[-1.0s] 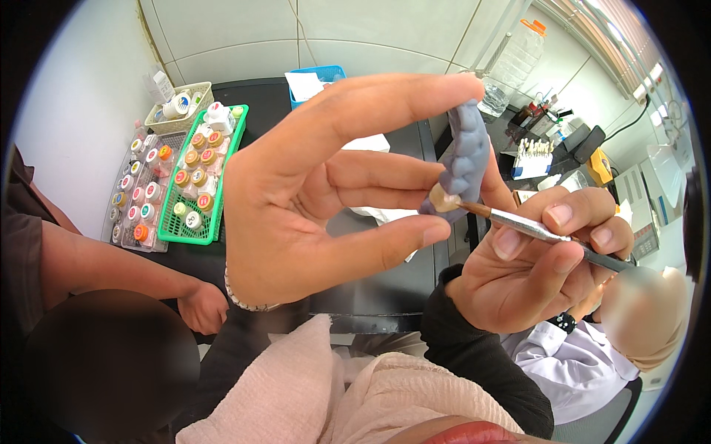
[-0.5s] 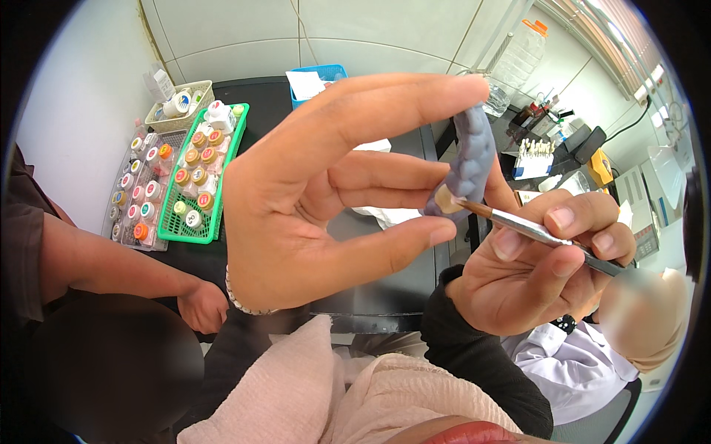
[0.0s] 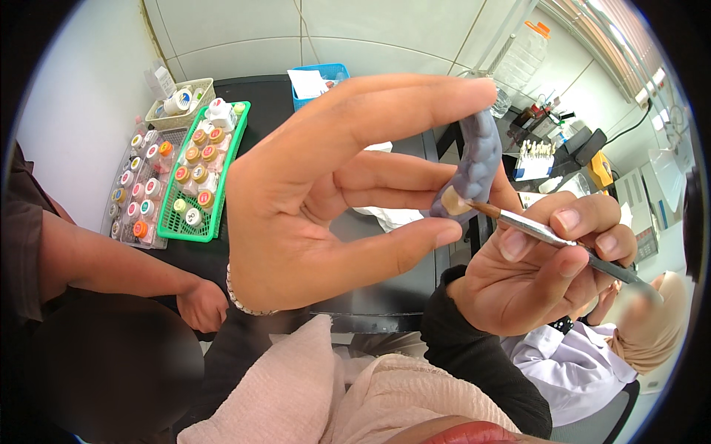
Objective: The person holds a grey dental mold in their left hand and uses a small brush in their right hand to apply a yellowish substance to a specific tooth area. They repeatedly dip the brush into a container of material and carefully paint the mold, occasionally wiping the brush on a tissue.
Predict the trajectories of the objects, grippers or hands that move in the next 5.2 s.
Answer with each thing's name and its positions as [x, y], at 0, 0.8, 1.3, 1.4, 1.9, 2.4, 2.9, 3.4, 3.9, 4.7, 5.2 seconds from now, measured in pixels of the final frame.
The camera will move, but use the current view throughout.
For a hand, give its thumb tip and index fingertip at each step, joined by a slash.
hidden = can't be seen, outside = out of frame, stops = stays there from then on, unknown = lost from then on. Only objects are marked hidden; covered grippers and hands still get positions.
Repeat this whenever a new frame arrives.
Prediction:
grey dental mold with a tooth crown: [473, 167] [469, 170] [463, 172] [461, 170] [464, 168] [458, 172] [459, 183] [452, 210] [431, 205] stops
small brush with black handle: [570, 246] [564, 245] [559, 252] [558, 249] [563, 252] [558, 252] [575, 284] [579, 301] [550, 287] [529, 289] [529, 287]
right hand: [585, 261]/[599, 238] [579, 257]/[591, 237] [576, 263]/[594, 241] [575, 264]/[597, 241] [576, 265]/[595, 237] [574, 264]/[595, 236] [586, 300]/[602, 281] [591, 308]/[610, 303] [533, 289]/[587, 282] [545, 311]/[510, 262] [566, 307]/[515, 263]

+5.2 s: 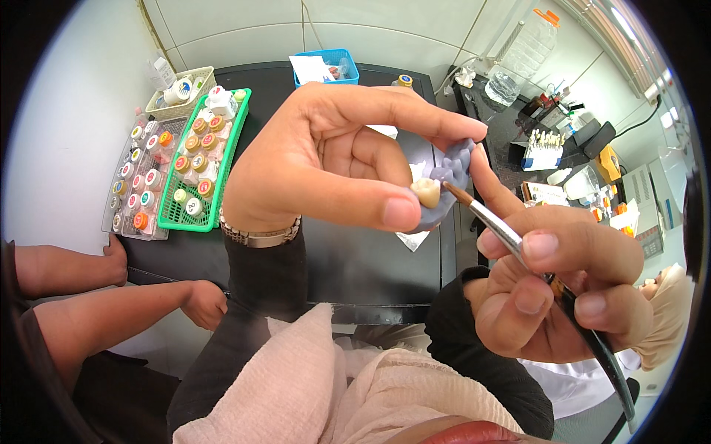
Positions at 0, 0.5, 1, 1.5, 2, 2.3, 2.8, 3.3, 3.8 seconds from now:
grey dental mold with a tooth crown: [448, 182] [451, 183] [450, 165] [435, 104] [467, 133] [472, 144] [472, 148] [475, 151] [465, 138]
small brush with black handle: [551, 277] [556, 282] [591, 274] [605, 185] [603, 197] [600, 200] [596, 206] [598, 213] [605, 200]
left hand: [409, 210]/[439, 125] [409, 218]/[440, 126] [420, 215]/[437, 105] [438, 171]/[427, 33] [464, 216]/[458, 48] [475, 236]/[463, 43] [470, 250]/[453, 44] [473, 260]/[467, 47] [468, 224]/[451, 31]
right hand: [588, 300]/[537, 250] [513, 293]/[579, 324] [605, 292]/[619, 297] [618, 197]/[622, 179] [624, 205]/[617, 182] [623, 205]/[620, 186] [619, 214]/[623, 194] [621, 222]/[623, 200] [624, 207]/[621, 199]

